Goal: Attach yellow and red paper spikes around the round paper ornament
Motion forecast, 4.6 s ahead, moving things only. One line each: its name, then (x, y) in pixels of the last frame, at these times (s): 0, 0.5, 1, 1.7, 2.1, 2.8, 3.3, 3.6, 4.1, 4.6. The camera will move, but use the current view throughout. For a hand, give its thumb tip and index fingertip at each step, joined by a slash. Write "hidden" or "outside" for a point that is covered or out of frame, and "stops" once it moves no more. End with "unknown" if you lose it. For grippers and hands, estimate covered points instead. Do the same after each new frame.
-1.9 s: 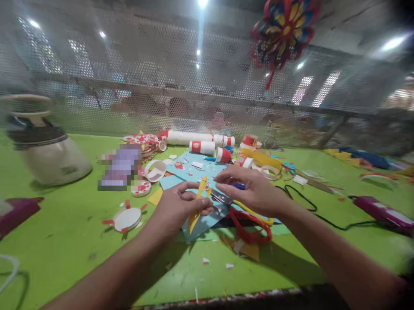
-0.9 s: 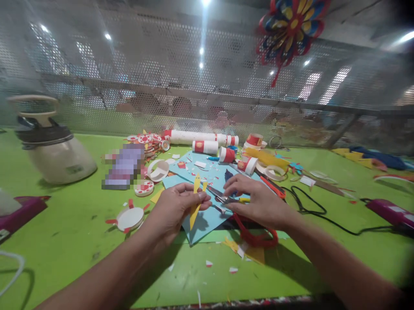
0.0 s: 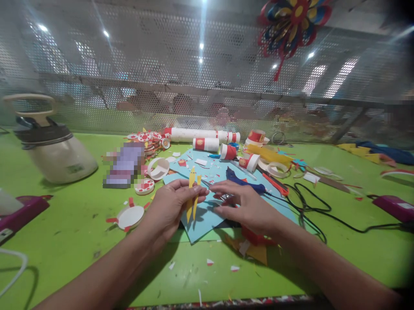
yellow paper spike: (190, 195) (192, 196) (194, 196) (204, 198) (200, 208) (206, 211) (207, 211) stops
yellow paper spike: (196, 199) (199, 199) (200, 201) (207, 211) (211, 204) (207, 212) stops
left hand: (202, 188)/(198, 187) (205, 187)/(199, 185) (206, 192)/(201, 188) (220, 201)/(211, 192) (209, 201)/(210, 197) (211, 190)/(213, 193) (213, 192)/(216, 193) (214, 197)/(214, 194) (215, 195)/(218, 194) (215, 197)/(214, 197)
right hand: (218, 210)/(208, 196) (215, 205)/(209, 212) (219, 192)/(216, 201) (214, 199)/(214, 203) (217, 194)/(218, 197) (209, 206)/(211, 210) (211, 207)/(214, 211) (212, 207)/(214, 212) stops

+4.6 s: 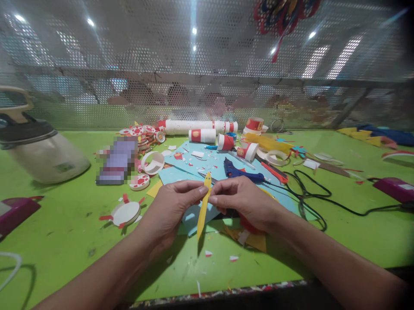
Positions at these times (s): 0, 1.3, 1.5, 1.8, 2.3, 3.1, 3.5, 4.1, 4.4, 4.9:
yellow paper spike: (205, 207) (210, 215) (208, 212) (206, 209) (209, 212) (207, 212) (208, 210) (208, 212) (207, 213) (210, 201)
left hand: (210, 188)/(210, 189) (213, 195)/(211, 200) (212, 193)/(209, 198) (210, 189)/(205, 194) (208, 187)/(208, 195) (205, 182)/(206, 193) (211, 193)/(206, 196) (211, 188)/(210, 196) (212, 194)/(205, 200) (205, 185)/(200, 196)
right hand: (209, 202)/(211, 205) (212, 206)/(215, 210) (213, 205)/(211, 209) (212, 201)/(210, 208) (208, 201)/(212, 211) (208, 205)/(209, 213) (209, 204)/(211, 214) (209, 204)/(210, 214) (209, 207)/(209, 216) (212, 196)/(213, 205)

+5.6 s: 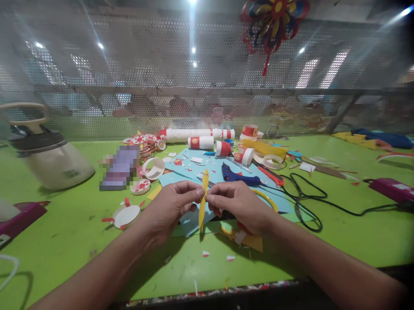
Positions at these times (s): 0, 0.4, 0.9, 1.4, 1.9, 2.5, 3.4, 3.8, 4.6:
yellow paper spike: (203, 201) (199, 198) (199, 195) (195, 199) (199, 197) (194, 192) (197, 204) (197, 202) (185, 196)
yellow paper spike: (204, 202) (199, 201) (201, 202) (197, 203) (205, 203) (205, 204) (201, 215) (202, 210) (191, 194)
left hand: (207, 191)/(205, 195) (203, 188)/(200, 190) (202, 186)/(202, 189) (204, 186)/(203, 191) (208, 187)/(212, 184) (202, 185)/(203, 175) (206, 195)/(204, 200) (198, 180)/(202, 195) (198, 184)/(195, 192)
right hand: (206, 199)/(208, 207) (202, 217)/(202, 220) (203, 214)/(207, 219) (206, 214)/(208, 218) (204, 209)/(207, 217) (204, 210)/(210, 220) (199, 213)/(206, 226) (200, 210)/(204, 220) (245, 180)/(237, 175)

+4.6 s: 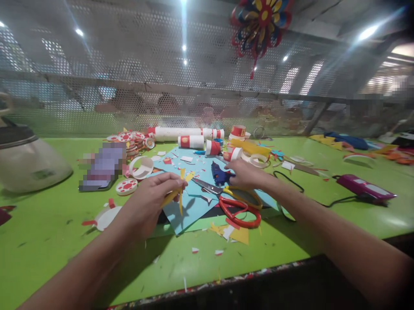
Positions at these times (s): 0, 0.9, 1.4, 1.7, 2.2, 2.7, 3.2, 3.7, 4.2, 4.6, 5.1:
yellow paper spike: (181, 192) (179, 187) (181, 190) (181, 189) (179, 187) (179, 188) (178, 189) (186, 193) (186, 196) stops
blue hot glue gun: (223, 176) (237, 151) (230, 161) (224, 172) (220, 176) (218, 178) (220, 178) (234, 175) (227, 181) (225, 184) (225, 185)
left hand: (188, 182)/(185, 190) (187, 176)/(185, 184) (187, 181)/(185, 182) (184, 177)/(184, 181) (183, 176)/(183, 181) (183, 176)/(183, 181) (181, 176)/(181, 181) (188, 183)/(189, 188) (190, 185)/(190, 190) stops
right hand: (234, 178)/(226, 173) (238, 156)/(232, 165) (234, 166)/(229, 175) (228, 179)/(226, 191) (223, 183)/(225, 195) (222, 185)/(222, 196) (223, 184)/(223, 194) (240, 183)/(239, 192) (231, 189)/(231, 199) (228, 191)/(229, 203) (229, 194)/(231, 205)

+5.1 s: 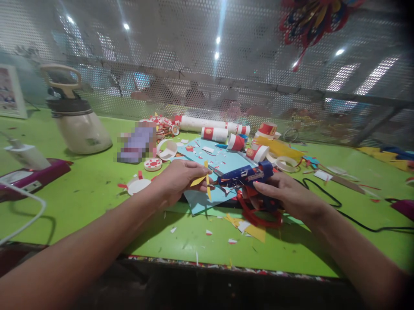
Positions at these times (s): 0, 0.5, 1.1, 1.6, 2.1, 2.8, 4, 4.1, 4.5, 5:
right hand: (252, 186)/(252, 198) (253, 185)/(253, 198) (251, 187)/(256, 203) (252, 187)/(255, 200) (253, 185)/(257, 199) (254, 185)/(259, 201) stops

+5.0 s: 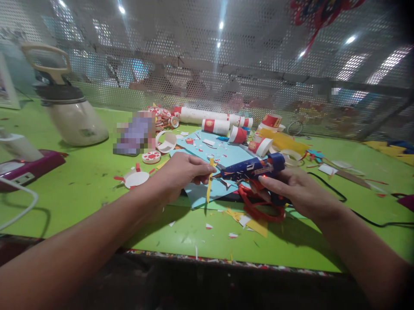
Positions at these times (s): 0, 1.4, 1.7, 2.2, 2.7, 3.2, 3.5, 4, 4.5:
blue hot glue gun: (257, 171) (258, 172) (258, 172) (260, 174) (257, 172) (263, 173) (266, 171) (278, 163) (285, 160)
left hand: (217, 170)/(213, 176) (216, 173)/(210, 180) (216, 173)/(212, 180) (217, 172)/(211, 181) (217, 172)/(213, 179) (215, 165)/(215, 171) (214, 162)/(212, 169) (210, 181)/(211, 182) unknown
right hand: (259, 180)/(263, 196) (260, 181)/(269, 198) (261, 181)/(268, 198) (261, 184)/(269, 199) (259, 181)/(263, 196) (266, 183)/(270, 198) (269, 181)/(271, 196) (281, 173)/(276, 182) (289, 169)/(281, 178)

